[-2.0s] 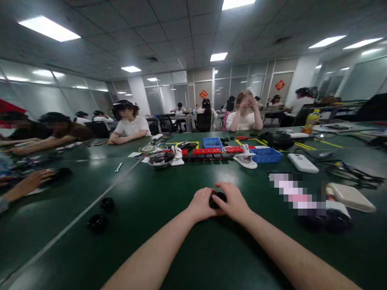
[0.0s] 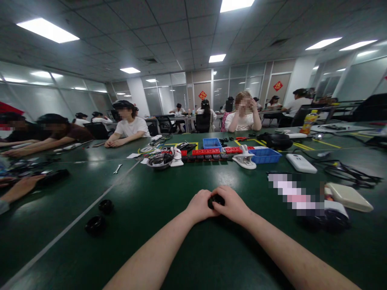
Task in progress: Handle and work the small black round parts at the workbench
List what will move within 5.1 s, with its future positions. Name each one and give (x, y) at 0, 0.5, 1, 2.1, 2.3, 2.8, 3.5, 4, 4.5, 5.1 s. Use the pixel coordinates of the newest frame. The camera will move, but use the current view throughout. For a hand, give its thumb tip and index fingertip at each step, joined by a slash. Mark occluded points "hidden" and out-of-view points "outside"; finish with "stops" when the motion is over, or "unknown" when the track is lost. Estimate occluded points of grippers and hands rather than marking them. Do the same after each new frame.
black round threaded part: (212, 203) (211, 204) (214, 203) (213, 205) (214, 201) (213, 204) (212, 203) (216, 201) (212, 200) (209, 195)
black ring cap: (218, 200) (218, 200) (219, 198) (219, 200) (218, 197) (218, 200) (218, 198) (219, 197) (216, 199) (223, 187)
left hand: (219, 212)/(216, 202) (219, 213)/(220, 203) (224, 216)/(215, 198) (224, 217)/(220, 191) (223, 215)/(217, 193) (220, 211)/(216, 203) (220, 211)/(219, 201) (220, 210)/(218, 201) (217, 207)/(214, 200) (215, 200)/(208, 194)
right hand: (216, 202)/(212, 199) (220, 205)/(209, 192) (211, 200)/(215, 191) (216, 198)/(214, 183) (212, 200)/(215, 193) (218, 204)/(213, 200) (215, 199)/(213, 194) (213, 200)/(216, 197) (212, 201)/(210, 196) (221, 190)/(223, 186)

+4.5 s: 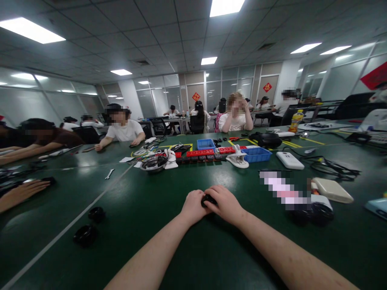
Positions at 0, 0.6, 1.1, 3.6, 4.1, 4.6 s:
black round threaded part: (206, 201) (203, 195) (202, 195) hidden (317, 226) (317, 226)
black ring cap: (210, 199) (217, 187) (221, 191) (217, 193) (217, 193) hidden
left hand: (212, 207)/(209, 201) (210, 200)/(203, 195) (210, 200)/(201, 193) (206, 219)/(195, 190) stops
right hand: (206, 202)/(204, 197) (214, 190)/(217, 186) (218, 193)/(220, 186) unknown

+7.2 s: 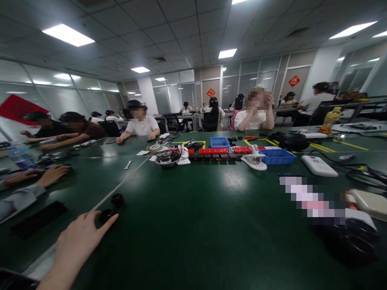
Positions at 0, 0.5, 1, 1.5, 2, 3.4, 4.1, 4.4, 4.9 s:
black round fitting with ring: (106, 217) (155, 214) (204, 211) (218, 198) (219, 199) (216, 200) (221, 199) stops

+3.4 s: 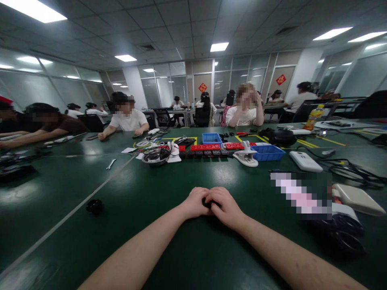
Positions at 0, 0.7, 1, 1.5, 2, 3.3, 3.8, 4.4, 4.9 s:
left hand: (212, 212)/(214, 200) (217, 215)/(215, 194) (215, 211)/(215, 198) (215, 210)/(215, 199) (214, 209)/(215, 198) (216, 210)/(216, 198) (221, 214)/(215, 199) (221, 216)/(216, 197) (218, 212)/(212, 201)
right hand: (213, 204)/(206, 205) (210, 201)/(208, 192) (207, 199)/(209, 194) (208, 201)/(210, 192) (209, 200)/(211, 195) (209, 202)/(210, 186) unknown

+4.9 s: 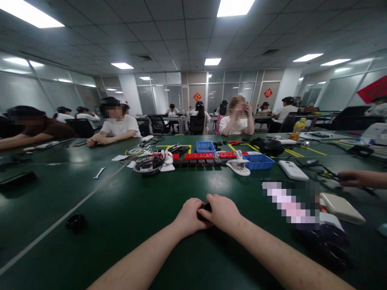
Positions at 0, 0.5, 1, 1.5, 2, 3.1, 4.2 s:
left hand: (212, 225)/(206, 214) (211, 227)/(209, 207) (207, 223)/(209, 210) (209, 225)/(210, 206) (208, 222)/(208, 209) (213, 226)/(208, 210) (209, 222)/(206, 206)
right hand: (203, 210)/(207, 207) (207, 214)/(202, 202) (207, 214)/(202, 209) (205, 219)/(200, 205) (203, 214)/(205, 206) (246, 148)/(251, 146) (199, 212)/(204, 202)

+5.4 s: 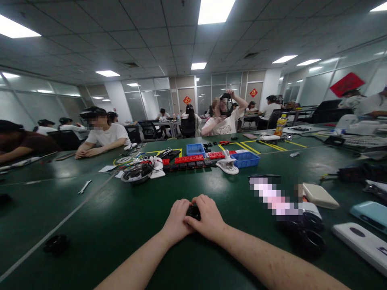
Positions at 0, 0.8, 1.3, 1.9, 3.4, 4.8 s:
left hand: (196, 222)/(195, 210) (201, 233)/(196, 204) (202, 231)/(194, 212) (195, 231)/(197, 207) (200, 229)/(194, 210) (200, 231)/(193, 211)
right hand: (187, 218)/(191, 207) (192, 212)/(191, 198) (188, 215)/(192, 203) (197, 219)/(187, 202) (188, 216)/(189, 201) (188, 215)/(190, 197)

